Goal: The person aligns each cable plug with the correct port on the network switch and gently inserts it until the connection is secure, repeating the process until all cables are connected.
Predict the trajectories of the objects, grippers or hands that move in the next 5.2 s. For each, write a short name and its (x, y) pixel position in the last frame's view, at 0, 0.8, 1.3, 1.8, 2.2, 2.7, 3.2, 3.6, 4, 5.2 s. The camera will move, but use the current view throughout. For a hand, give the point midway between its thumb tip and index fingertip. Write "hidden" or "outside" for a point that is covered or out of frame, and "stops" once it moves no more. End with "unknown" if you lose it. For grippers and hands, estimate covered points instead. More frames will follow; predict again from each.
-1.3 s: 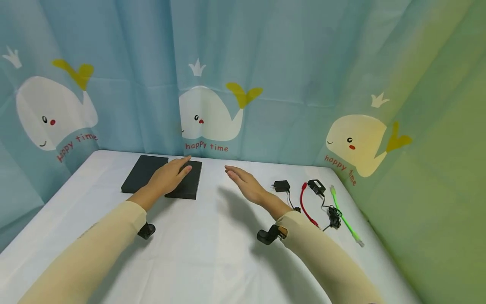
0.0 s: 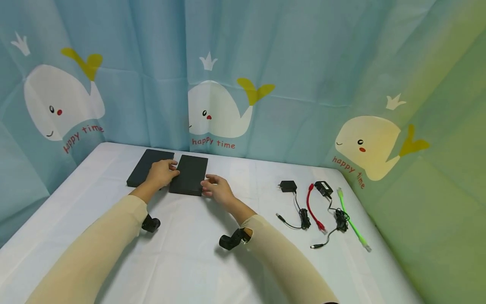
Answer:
black network switch: (188, 175) (188, 174) (194, 177) (201, 180) (209, 184) (216, 187) (224, 192) (229, 194) (233, 196) (235, 195)
left hand: (186, 166) (187, 169) (192, 171) (197, 176) (203, 179) (210, 184) (216, 188) (220, 189) (224, 191) (225, 198)
right hand: (212, 178) (211, 183) (216, 185) (222, 189) (228, 193) (236, 198) (243, 203) (247, 205) (251, 207) (253, 186)

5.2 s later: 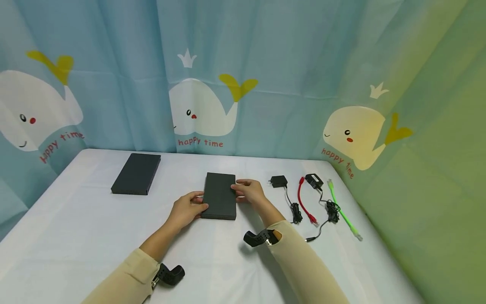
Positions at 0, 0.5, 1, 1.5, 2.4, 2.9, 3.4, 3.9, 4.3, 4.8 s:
left hand: (215, 199) (215, 198) (217, 194) (218, 192) (215, 201) (212, 195) (211, 188) (209, 189) (207, 195) (210, 198)
right hand: (243, 184) (243, 185) (248, 190) (255, 181) (249, 180) (250, 181) (253, 186) (248, 180) stops

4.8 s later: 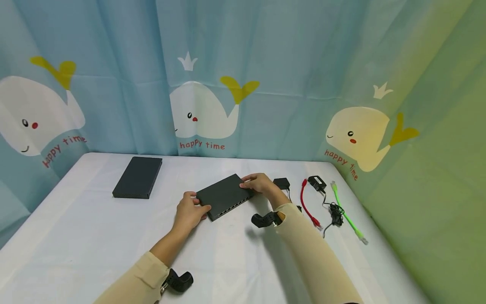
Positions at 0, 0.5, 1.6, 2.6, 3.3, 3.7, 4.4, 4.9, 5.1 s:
left hand: (212, 201) (212, 194) (215, 182) stops
right hand: (250, 182) (253, 185) (257, 188) (268, 194) (283, 216) (284, 219) (277, 216) (269, 214) (266, 213)

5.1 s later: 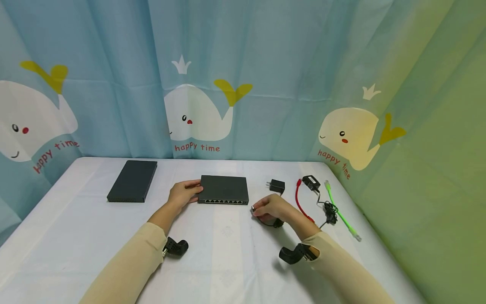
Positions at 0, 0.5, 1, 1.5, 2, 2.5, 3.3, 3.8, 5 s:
right hand: (262, 213) (258, 212) (256, 211) (256, 210) (255, 209) (255, 209) (255, 208) stops

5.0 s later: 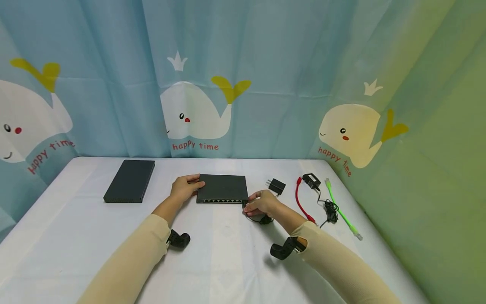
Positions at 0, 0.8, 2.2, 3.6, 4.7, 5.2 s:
black power adapter with cord: (277, 187) (277, 186) (275, 186) (274, 186) (270, 186) (265, 185)
right hand: (256, 205) (255, 204) (287, 181) (289, 186) (285, 184) (281, 182)

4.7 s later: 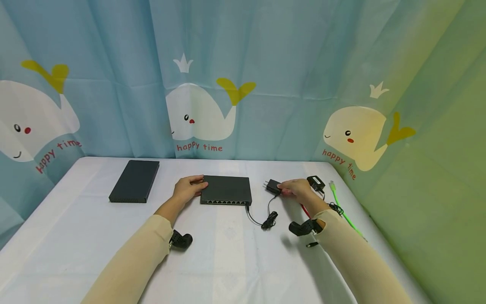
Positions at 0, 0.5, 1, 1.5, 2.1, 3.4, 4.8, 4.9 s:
black power adapter with cord: (274, 187) (269, 187) (261, 184) (257, 183) (249, 184) (241, 183) stops
right hand: (289, 186) (285, 184) (275, 182) (272, 180) (265, 181) (256, 185) unknown

